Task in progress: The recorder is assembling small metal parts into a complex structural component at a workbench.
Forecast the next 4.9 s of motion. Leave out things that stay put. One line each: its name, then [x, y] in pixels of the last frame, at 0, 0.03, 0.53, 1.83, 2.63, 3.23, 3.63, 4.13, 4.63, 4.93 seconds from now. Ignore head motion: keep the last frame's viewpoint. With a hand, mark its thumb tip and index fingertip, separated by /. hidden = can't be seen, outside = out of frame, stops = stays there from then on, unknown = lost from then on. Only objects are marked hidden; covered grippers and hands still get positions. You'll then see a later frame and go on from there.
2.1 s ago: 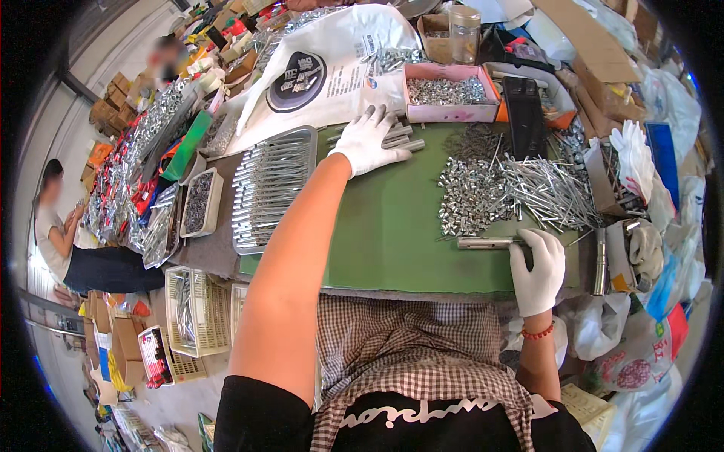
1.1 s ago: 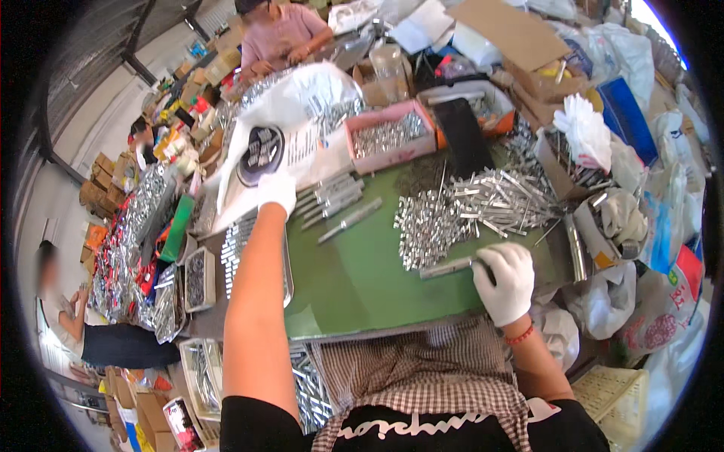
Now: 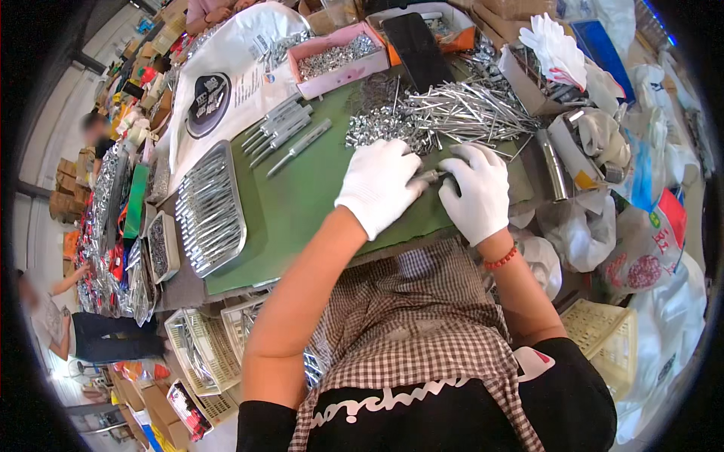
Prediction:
silver metal tube with narrow stem: [430, 176] [430, 177] [414, 167] [368, 213] [381, 210] [387, 202] [396, 199] [374, 192] [348, 222] [332, 256]
short thin metal pin: hidden hidden hidden hidden [413, 213] [412, 222] [417, 199] [446, 171] hidden hidden
left hand: [421, 181]/[414, 167] [422, 186]/[414, 172] [404, 183]/[405, 160] [355, 227]/[347, 215] [365, 198]/[392, 184] [387, 210]/[391, 189] [400, 209]/[392, 177] [378, 197]/[368, 185] [326, 206]/[358, 183] [332, 250]/[340, 216]
right hand: [452, 179]/[450, 166] [451, 179]/[450, 168] [438, 183]/[439, 171] [396, 194]/[370, 188] [440, 216]/[437, 210] [420, 227]/[423, 222] [429, 209]/[432, 201] [461, 177]/[463, 164] [451, 182]/[448, 173] [408, 236]/[402, 223]

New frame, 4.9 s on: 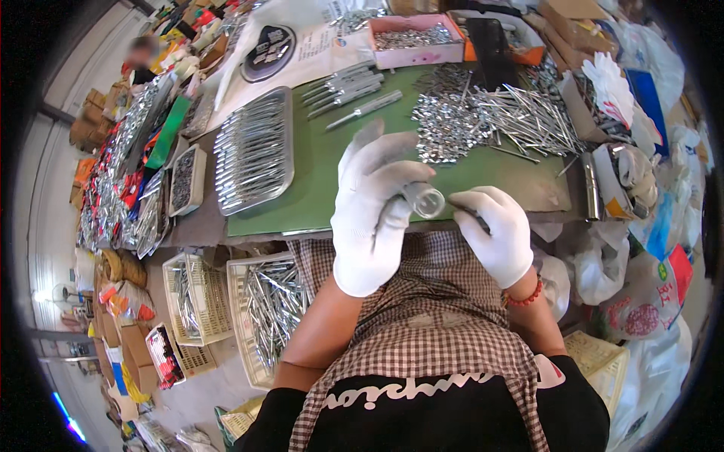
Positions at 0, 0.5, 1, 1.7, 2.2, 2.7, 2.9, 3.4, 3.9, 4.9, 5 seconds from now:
silver metal tube with narrow stem: [421, 198] [397, 221] [400, 234] [223, 264] [199, 226] [213, 204] stops
long thin dark metal rod: hidden hidden hidden hidden hidden [166, 157] [143, 172] [139, 169] [163, 184] [149, 187] [150, 182]
left hand: [418, 195]/[421, 169] [394, 228]/[401, 189] [401, 271]/[417, 262] [233, 273]/[229, 261] [208, 235]/[200, 226] [222, 212]/[210, 207] unknown
right hand: [460, 214]/[459, 200] [445, 223]/[444, 214] [406, 183]/[379, 196] [227, 197]/[231, 196] [227, 209]/[233, 202] [172, 170]/[170, 163] [140, 177]/[141, 171] [141, 178]/[143, 173] [169, 198]/[173, 189] [144, 190]/[131, 168] [147, 191]/[139, 172]

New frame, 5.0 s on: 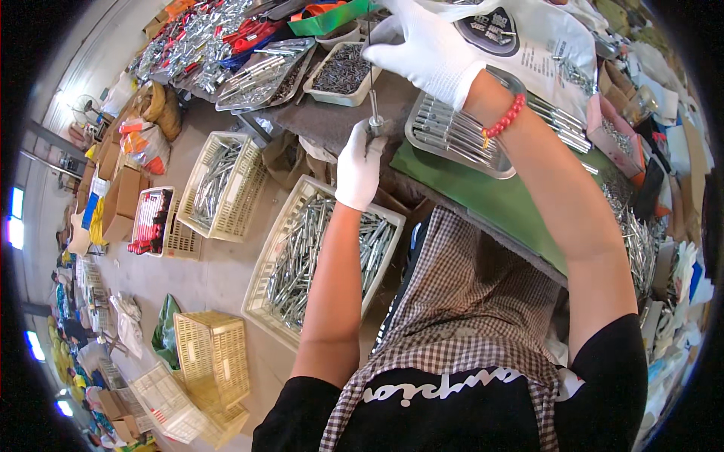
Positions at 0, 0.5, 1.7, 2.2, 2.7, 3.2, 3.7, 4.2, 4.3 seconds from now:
silver metal tube with narrow stem: [376, 121] [371, 123] [372, 119] [373, 119] [373, 119] [373, 119] [337, 126] [315, 166] [310, 173]
long thin dark metal rod: [370, 47] [362, 76] [364, 89] [363, 89] [368, 102] [370, 102] hidden hidden hidden
left hand: [378, 140]/[373, 123] [375, 139]/[371, 121] [377, 134]/[368, 118] [378, 133]/[369, 116] [377, 132]/[371, 115] [376, 133]/[373, 116] [345, 130]/[337, 121] [288, 175]/[298, 156] [285, 179]/[295, 161]
right hand: [363, 53]/[358, 26] [360, 63]/[360, 58] [368, 84]/[361, 64] [368, 78]/[356, 62] [363, 82]/[361, 78] [349, 80]/[343, 74] [504, 1]/outside [396, 117]/[389, 112] [393, 123]/[386, 121]

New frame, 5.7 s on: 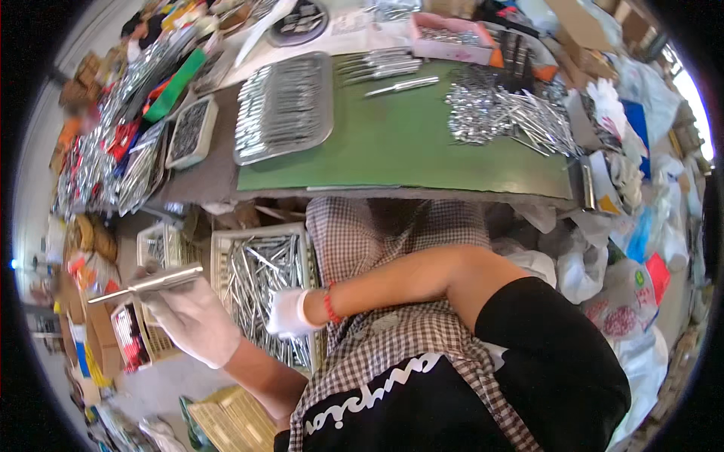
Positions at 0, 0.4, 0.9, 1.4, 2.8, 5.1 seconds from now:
silver metal tube with narrow stem: [153, 282] [319, 220] [357, 135] [342, 138] [390, 173] [452, 199]
silver metal tube with narrow stem: [404, 86] [404, 86] [404, 86] [392, 84] stops
slim silver plunger rod: hidden hidden hidden hidden [487, 121] [494, 164]
left hand: [147, 307]/[136, 275] [291, 216]/[329, 185] [378, 138]/[348, 98] [371, 129]/[351, 102] [380, 171]/[393, 166] [445, 205]/[446, 177]
right hand: [288, 335]/[287, 331] [449, 224]/[445, 214] [454, 124]/[449, 107] [417, 80]/[417, 79] [511, 98]/[491, 82] [484, 173]/[491, 108]

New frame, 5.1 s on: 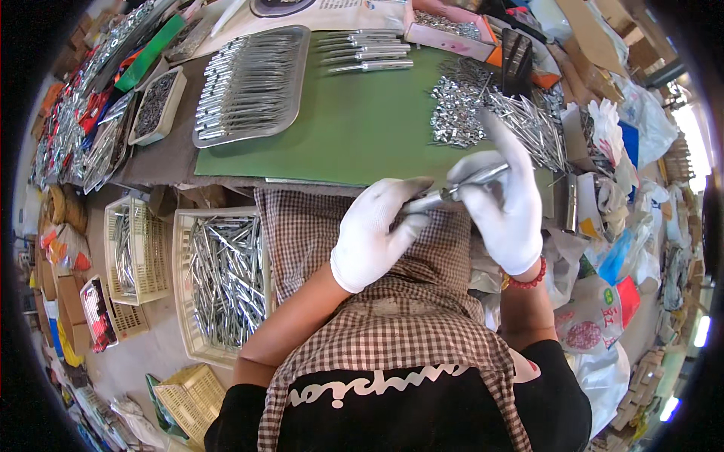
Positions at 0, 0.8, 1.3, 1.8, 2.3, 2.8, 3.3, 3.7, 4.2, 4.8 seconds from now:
silver metal tube with narrow stem: [425, 202] [423, 202] [407, 199] [430, 111] [389, 79] [378, 75] [360, 77] stops
left hand: [418, 214]/[422, 183] [413, 217]/[408, 199] [412, 218]/[402, 187] [308, 172]/[303, 144] [378, 180]/[381, 163] [409, 116]/[404, 90] [403, 107]/[390, 80] [288, 275]/[283, 266] [326, 269]/[334, 269] [324, 248]/[328, 241]
right hand: [467, 186]/[488, 114] [452, 196]/[464, 129] [423, 207]/[421, 172] [458, 98]/[457, 83] [420, 79]/[423, 67] [367, 40]/[370, 28] [367, 44]/[370, 34] [473, 217]/[466, 211] [499, 201]/[492, 198] [480, 250]/[469, 248]

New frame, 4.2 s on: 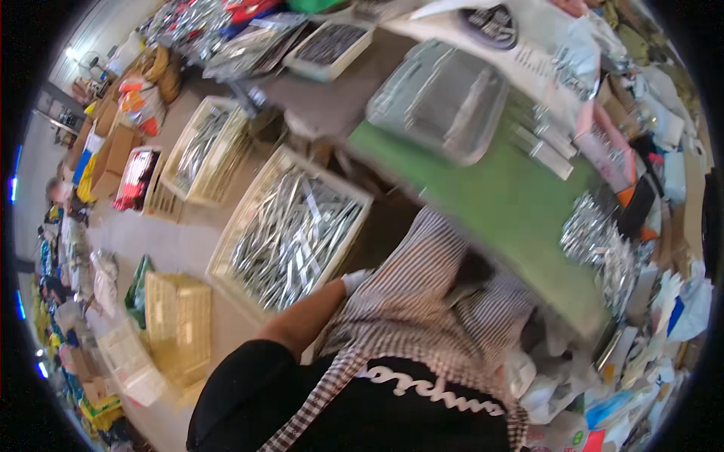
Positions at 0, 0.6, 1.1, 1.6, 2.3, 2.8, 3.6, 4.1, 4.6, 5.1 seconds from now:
bunch of silver metal tubes: hidden hidden hidden hidden outside [431, 447] [448, 443] [440, 424] outside [525, 417]
left hand: [378, 280]/[385, 284] [391, 263]/[397, 259] [365, 244]/[370, 239] [528, 277]/[542, 270] [530, 229]/[537, 221] [530, 201]/[533, 187] [528, 218]/[535, 206] [530, 263]/[544, 264] [524, 343]/[536, 361] [516, 390]/[543, 390]
right hand: [554, 309]/[549, 302] [517, 343]/[509, 336] [533, 346]/[524, 342] [512, 427]/[518, 424] outside [436, 449]/outside [446, 437]/[440, 451] [439, 421]/[436, 426] outside [540, 419]/[543, 413]

